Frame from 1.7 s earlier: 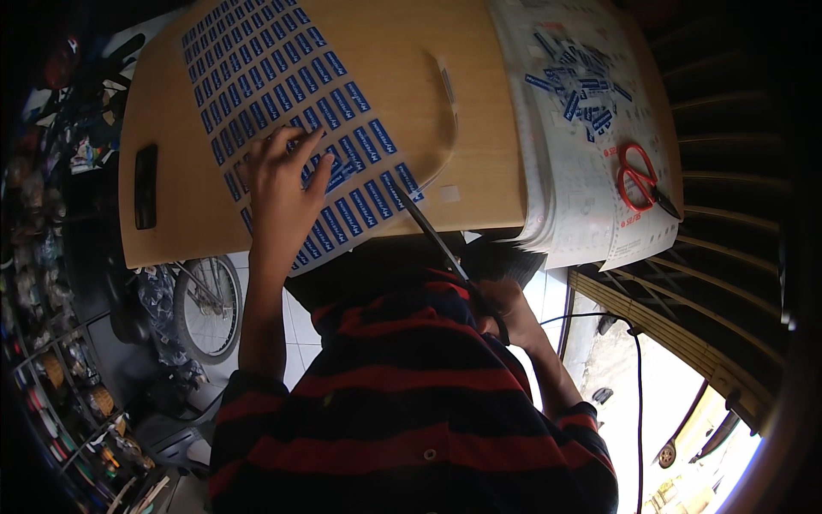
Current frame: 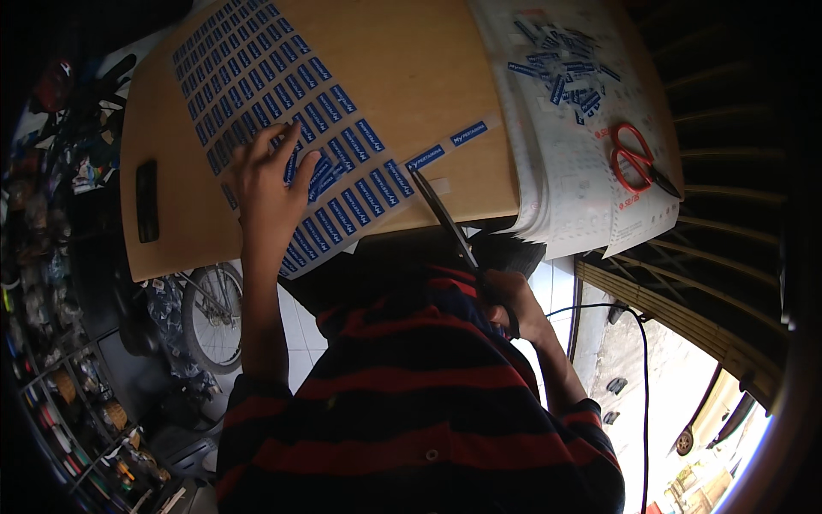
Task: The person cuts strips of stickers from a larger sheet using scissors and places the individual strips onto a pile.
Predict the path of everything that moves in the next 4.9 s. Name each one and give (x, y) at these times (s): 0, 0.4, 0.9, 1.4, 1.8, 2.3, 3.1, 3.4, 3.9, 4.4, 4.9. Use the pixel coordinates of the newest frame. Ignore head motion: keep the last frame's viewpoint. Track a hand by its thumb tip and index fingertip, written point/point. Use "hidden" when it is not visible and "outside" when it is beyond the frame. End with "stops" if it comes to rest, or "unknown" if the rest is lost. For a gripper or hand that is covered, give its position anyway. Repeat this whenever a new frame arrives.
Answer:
large black scissors: (465, 249) (505, 240) (505, 236) (500, 227) (492, 229) (505, 224) (499, 232) (496, 229) (496, 231) (519, 243) (547, 267)
short strip of blue stickers: (450, 144) (456, 144) (462, 145) (461, 126) stops
small bunch of cut blue stickers: (327, 173) (327, 173) (327, 173) (327, 173) (308, 174) (324, 184) (366, 236) (362, 249) (331, 243) (459, 63) (555, 66)
left hand: (320, 156)/(311, 136) (418, 163)/(428, 146) (413, 165)/(431, 156) (407, 165)/(422, 151) (325, 193)/(303, 160) (343, 206)/(328, 179) (356, 239)/(363, 213) (358, 244)/(363, 233) (335, 228)/(333, 223) (428, 57)/(437, 44) (526, 87)/(532, 57)
right hand: (489, 318)/(488, 301) (530, 315)/(521, 307) (523, 287)/(525, 296) (515, 279)/(522, 287) (517, 293)/(514, 288) (523, 288)/(521, 286) (509, 288)/(512, 286) (507, 287)/(511, 286) (508, 285)/(510, 286) (527, 303)/(519, 297) (550, 316)/(534, 314)

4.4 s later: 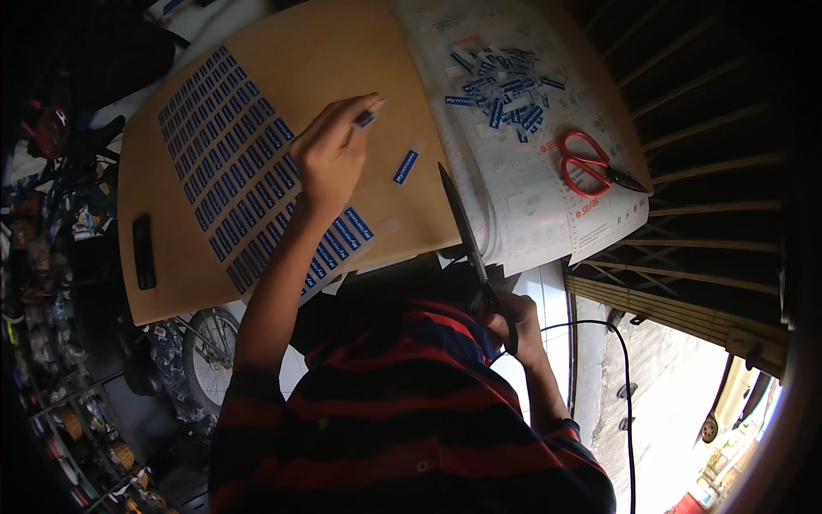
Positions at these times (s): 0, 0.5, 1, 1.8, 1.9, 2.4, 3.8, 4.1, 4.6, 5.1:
large black scissors: (478, 267) (511, 287) (492, 277) (461, 319) (457, 326) (449, 325) (438, 301) (436, 296) (413, 272) (390, 252)
large sheet of blue stickers: (238, 167) (238, 167) (238, 167) (248, 189) (250, 195) (252, 205) (247, 215) (244, 213) (237, 210) (232, 208)
small bunch of cut blue stickers: (365, 118) (473, 93) hidden hidden hidden hidden hidden hidden hidden hidden
left hand: (364, 108)/(369, 95) (468, 116)/(471, 86) (405, 171)/(412, 152) (362, 265)/(353, 239) (363, 268)/(355, 244) (364, 267)/(365, 256) (378, 257)/(372, 244) (378, 253)/(372, 241) stops
right hand: (488, 323)/(487, 319) (515, 334)/(506, 334) (500, 322)/(492, 322) (469, 379)/(477, 356) (472, 387)/(477, 361) (462, 384)/(476, 370) (445, 346)/(467, 354) (441, 337)/(459, 345) (419, 310)/(446, 324) (403, 279)/(424, 304)

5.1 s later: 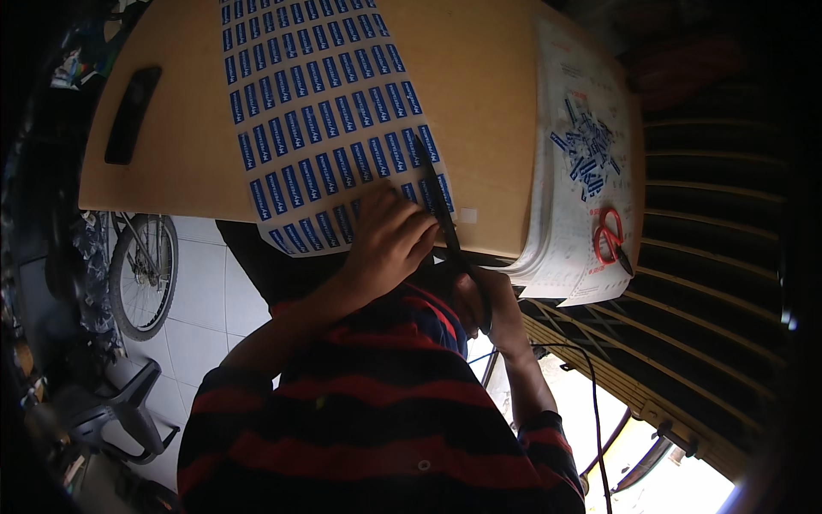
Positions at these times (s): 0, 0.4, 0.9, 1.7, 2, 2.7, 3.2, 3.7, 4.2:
large black scissors: (451, 239) (450, 214) (445, 189) (436, 171) (431, 214) (424, 178) (417, 144) (408, 109) (401, 83)
large sheet of blue stickers: (324, 109) (317, 93) (317, 86) (317, 81) (317, 108) (315, 104) hidden hidden hidden
left hand: (430, 229)/(433, 221) (428, 230)/(428, 222) (429, 228)/(429, 224) (392, 156)/(372, 109) (390, 203)/(371, 149) (391, 209)/(373, 154) unknown
right hand: (463, 272)/(458, 299) (459, 243)/(459, 267) (454, 211)/(460, 255) (445, 186)/(446, 233) (440, 236)/(438, 268) (440, 192)/(434, 237) (430, 155)/(437, 212) (418, 118)/(429, 178) (411, 86)/(417, 144)

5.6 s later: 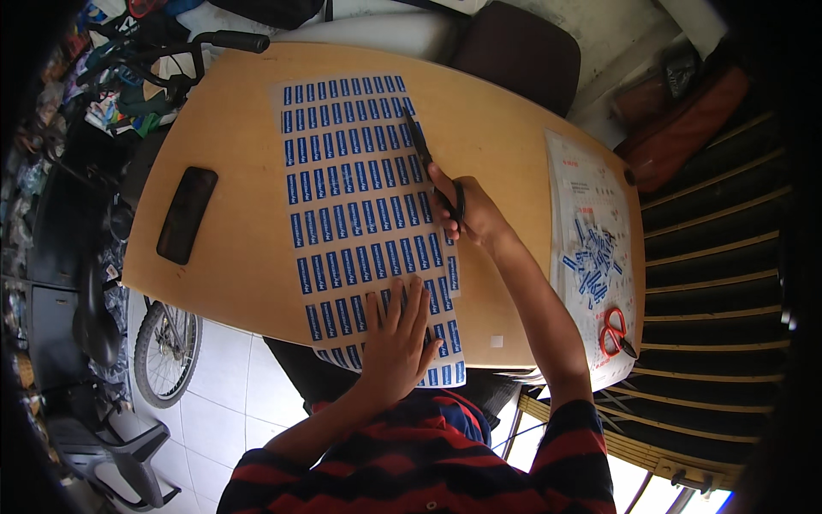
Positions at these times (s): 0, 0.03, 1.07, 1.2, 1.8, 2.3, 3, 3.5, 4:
large black scissors: (428, 163) (428, 162) (420, 74) (436, 79) (504, 345) (523, 349) (548, 329) (470, 395) (462, 387)
large sheet of blue stickers: (362, 208) (362, 207) (361, 206) (359, 209) (378, 238) stops
long strip of blue stickers: hidden hidden (396, 141) (396, 141) (432, 217) (613, 336) (568, 301) (567, 320) (568, 327)
left hand: (438, 343)/(422, 297) (438, 343)/(422, 297) (440, 352)/(425, 302) (441, 350)/(425, 301) (419, 230)/(420, 223) (480, 374)/(474, 379) (427, 322)/(424, 330) (429, 326)/(422, 332) (430, 337)/(422, 336)
right hand: (430, 163)/(443, 208) (430, 162)/(443, 207) (415, 66)/(425, 104) (440, 74)/(443, 119) (538, 387)/(496, 380) (497, 393)/(493, 381) (573, 354)/(517, 361) (497, 443)/(473, 434) (488, 432)/(468, 423)

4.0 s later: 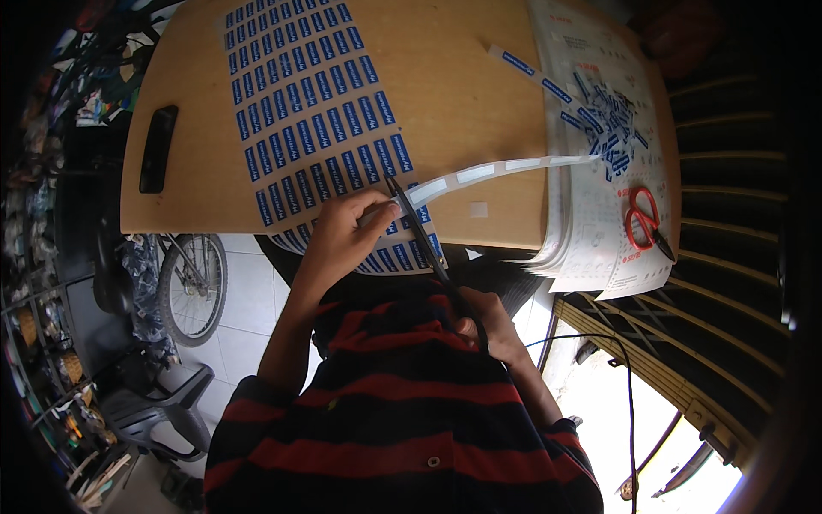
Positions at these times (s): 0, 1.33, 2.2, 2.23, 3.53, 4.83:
large black scissors: (439, 270) (477, 276) (509, 286) (509, 289) (510, 287) (504, 272)
long strip of blue stickers: (539, 162) (567, 158) (578, 158) (579, 159) (558, 158) (523, 138)
left hand: (395, 209)/(393, 211) (422, 202)/(421, 196) (448, 189)/(459, 156) (451, 185)/(461, 157) (462, 219)/(460, 210) (489, 238)/(495, 220)
right hand: (464, 328)/(458, 319) (497, 337)/(474, 309) (530, 352)/(506, 336) (531, 353)/(508, 336) (532, 359)/(502, 336) (519, 341)/(500, 326)

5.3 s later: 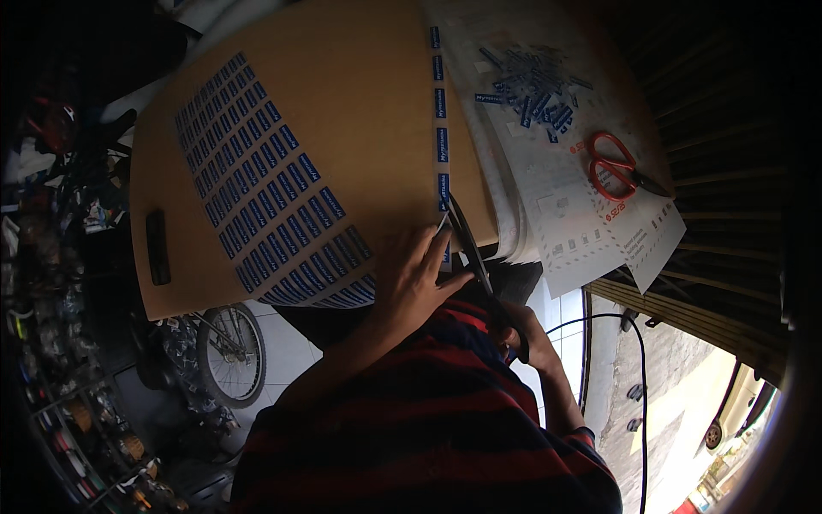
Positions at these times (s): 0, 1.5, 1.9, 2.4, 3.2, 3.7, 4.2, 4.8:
large black scissors: (482, 274) (468, 288) (464, 286) (464, 294) (438, 278) (420, 307) (412, 303) (404, 307)
long strip of blue stickers: (442, 144) (430, 173) (409, 154) (409, 154) (409, 154) (404, 192) (399, 189) (406, 158)
single cut blue sticker: hidden hidden (375, 262) (347, 256) (332, 279) hidden hidden hidden
left hand: (460, 268)/(451, 234) (381, 288)/(379, 285) (357, 287)/(365, 279) (332, 280)/(342, 267) (316, 303)/(323, 289) (341, 305)/(340, 296) (327, 300)/(333, 290) (298, 282)/(300, 269)
right hand: (511, 338)/(494, 331) (499, 343)/(507, 321) (496, 337)/(514, 319) (493, 350)/(505, 335) (474, 331)/(479, 309) (458, 350)/(468, 351) (451, 339)/(452, 344) (443, 354)/(448, 345)

